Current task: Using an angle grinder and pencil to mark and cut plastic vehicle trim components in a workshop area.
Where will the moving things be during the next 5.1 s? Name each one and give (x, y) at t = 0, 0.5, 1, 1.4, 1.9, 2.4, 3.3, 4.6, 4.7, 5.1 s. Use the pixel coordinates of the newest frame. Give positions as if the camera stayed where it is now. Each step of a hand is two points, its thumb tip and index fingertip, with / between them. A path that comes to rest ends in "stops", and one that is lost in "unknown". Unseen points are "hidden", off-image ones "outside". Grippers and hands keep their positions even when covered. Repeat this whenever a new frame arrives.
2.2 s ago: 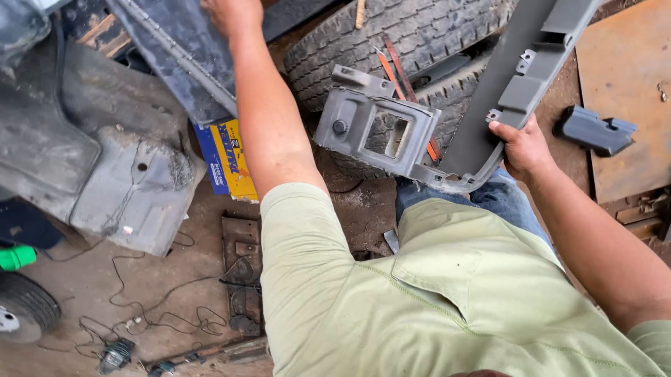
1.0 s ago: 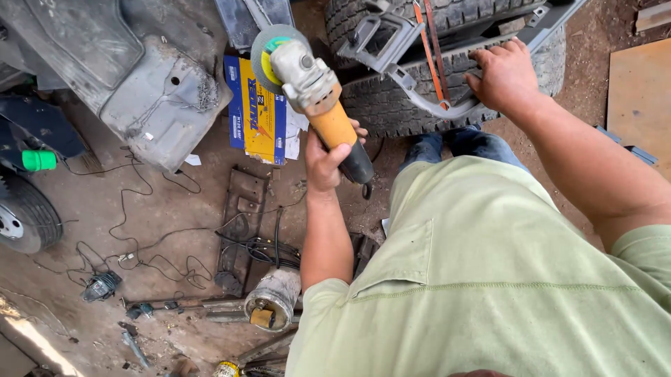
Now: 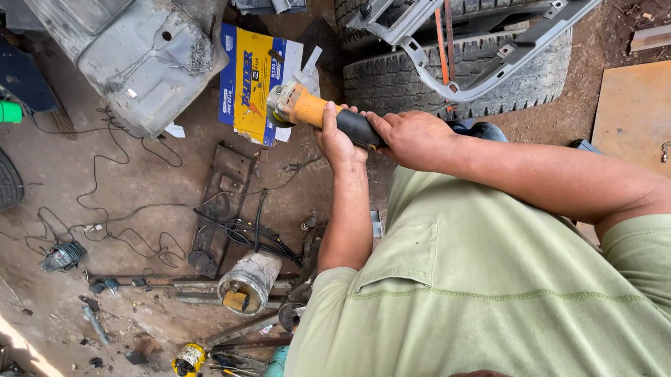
orange angle grinder: (315, 112) (310, 136) (311, 121) (280, 101) (279, 94) (275, 90) (286, 90) (391, 111) stops
gray plastic dashboard trim: (453, 92) (453, 92) (453, 92) (453, 92) (453, 92) (453, 92) (453, 92) (498, 73) stops
left hand: (327, 104)/(331, 104) (318, 124)/(329, 125) (322, 117)/(327, 117) (295, 97)/(305, 97) (294, 87)/(305, 88) (290, 83)/(304, 85) (309, 99)/(302, 94) (385, 145)/(368, 110) stops
right hand: (381, 153)/(369, 113) (382, 164)/(363, 123) (376, 159)/(365, 128) (342, 148)/(332, 105) (339, 128)/(328, 95) (339, 122)/(320, 92) (402, 47)/(414, 17) (458, 7)/(454, 5) stops

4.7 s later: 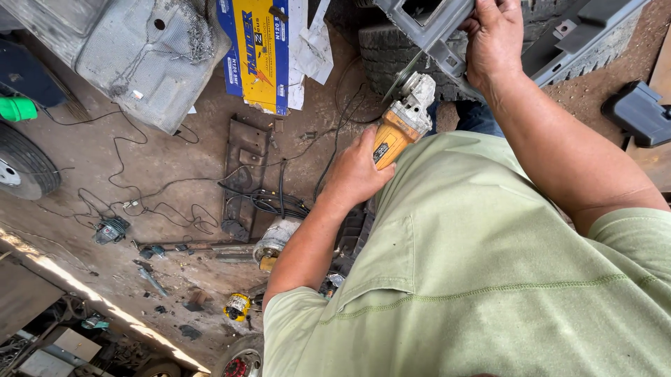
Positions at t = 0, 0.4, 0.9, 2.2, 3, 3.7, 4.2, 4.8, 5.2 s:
orange angle grinder: (398, 126) (400, 125) (398, 123) (399, 124) (399, 123) (399, 123) (390, 133) (345, 137) (352, 144)
gray plastic dashboard trim: (529, 63) (530, 62) (530, 62) (530, 67) (531, 70) (530, 70) (533, 74) (552, 75) (601, 107)
left hand: (393, 166)/(374, 125) (396, 165)/(375, 122) (395, 164)/(375, 121) (393, 165)/(376, 121) (394, 163)/(377, 119) (394, 163)/(378, 119) (386, 171)/(371, 128) (360, 168)/(336, 137) (369, 173)/(348, 147)
right hand: outside outside outside outside/(469, 1) outside/(467, 6) (476, 1)/(467, 7) (476, 3)/(465, 8) (459, 63)/(464, 50) (503, 97)/(506, 81)

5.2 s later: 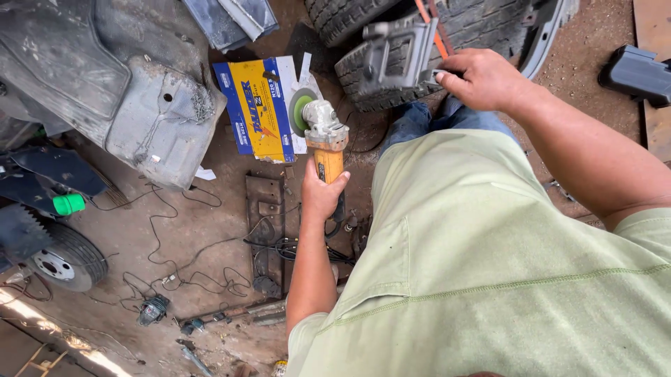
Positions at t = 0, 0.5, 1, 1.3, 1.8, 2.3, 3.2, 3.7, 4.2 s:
orange angle grinder: (327, 152) (342, 155) (347, 147) (360, 124) (355, 122) (360, 118) (314, 185) (332, 225) (347, 186)
gray plastic dashboard trim: (533, 58) (566, 34) (556, 61) (574, 80) (642, 58) outside (604, 30) (560, 7) outside
left hand: (347, 174)/(325, 156) (363, 177)/(341, 161) (366, 170)/(347, 150) (375, 153)/(356, 128) (371, 150)/(353, 125) (374, 151)/(354, 121) (338, 199)/(319, 192) (355, 237)/(339, 233) (371, 203)/(347, 194)
right hand: (440, 75)/(444, 63) (459, 69)/(477, 41) (478, 97)/(496, 77) (571, 76)/(547, 78) (648, 52)/(645, 34) outside outside unknown

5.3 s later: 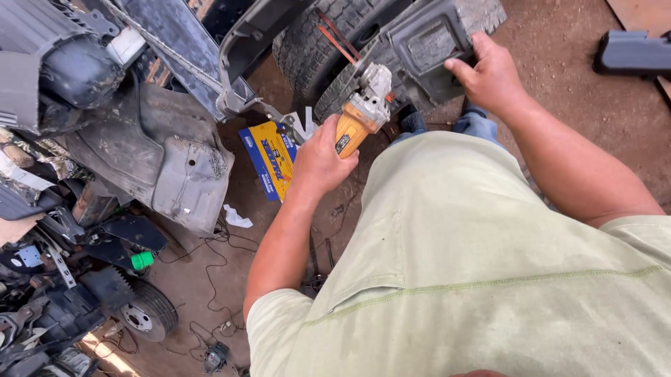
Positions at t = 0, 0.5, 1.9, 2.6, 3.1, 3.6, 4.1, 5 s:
gray plastic dashboard trim: (425, 29) (410, 34) (403, 35) stops
right hand: (448, 62)/(458, 52) (434, 66)/(453, 60) (429, 69)/(448, 66) (429, 71)/(447, 67) (428, 73)/(445, 67) (428, 73)/(442, 67) stops

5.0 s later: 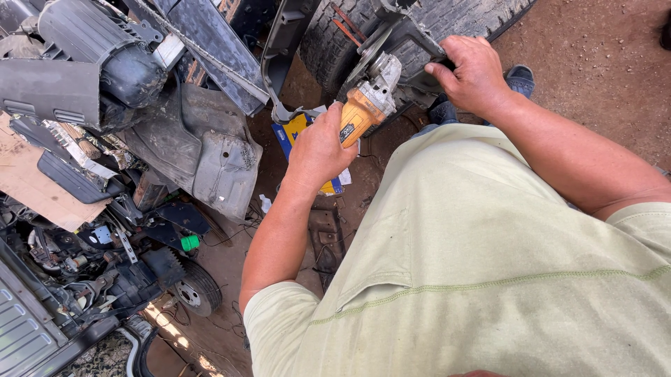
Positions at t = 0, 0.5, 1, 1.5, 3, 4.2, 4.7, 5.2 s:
orange angle grinder: (363, 106) (363, 105) (364, 105) (365, 106) (369, 106) (335, 142) (363, 134) (360, 137)
gray plastic dashboard trim: (403, 28) (401, 29) (401, 31) (399, 34) (397, 42) (424, 25) (424, 37) (419, 45)
left hand: (356, 144)/(340, 105) (355, 143)/(341, 105) (354, 143)/(341, 105) (354, 144)/(341, 108) (360, 143)/(348, 106) (351, 168)/(324, 145) (364, 167)/(343, 133) (362, 170)/(340, 136)
right hand: (428, 69)/(442, 61) (426, 70)/(442, 62) (425, 71)/(439, 61) (424, 73)/(440, 65) (423, 77)/(437, 70) (454, 54)/(460, 43) (455, 64)/(469, 62) (452, 70)/(465, 67)

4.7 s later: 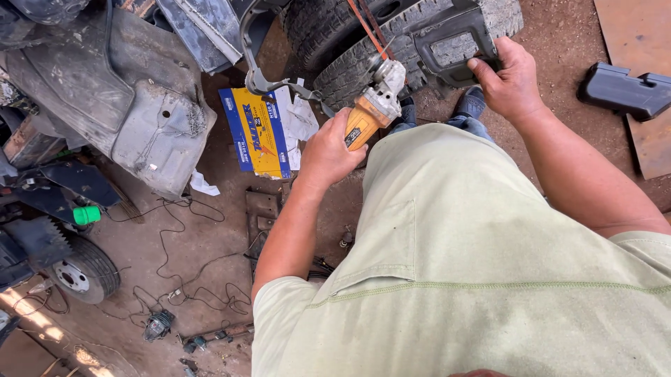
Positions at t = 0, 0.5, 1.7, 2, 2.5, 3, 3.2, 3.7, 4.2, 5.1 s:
orange angle grinder: (369, 113) (367, 116) (349, 114) (347, 115) (356, 116) (408, 103) (418, 99) (425, 95) stops
gray plastic dashboard trim: (451, 27) (444, 34) (469, 39) (468, 39) (464, 43) (470, 43) stops
left hand: (363, 149)/(347, 108) (362, 151)/(346, 110) (358, 147)/(334, 116) (358, 147)/(334, 118) (362, 146)/(340, 114) (392, 132)/(388, 102) (396, 128)/(395, 91) (401, 123)/(405, 85) stops
right hand: (471, 64)/(484, 65) (466, 69)/(479, 70) (485, 57)/(491, 51) (485, 69)/(505, 51) (485, 86)/(508, 70) (488, 54)/(492, 43) (481, 61)/(485, 51) (477, 66)/(479, 58) (479, 69)/(480, 64) (480, 70)/(483, 63)

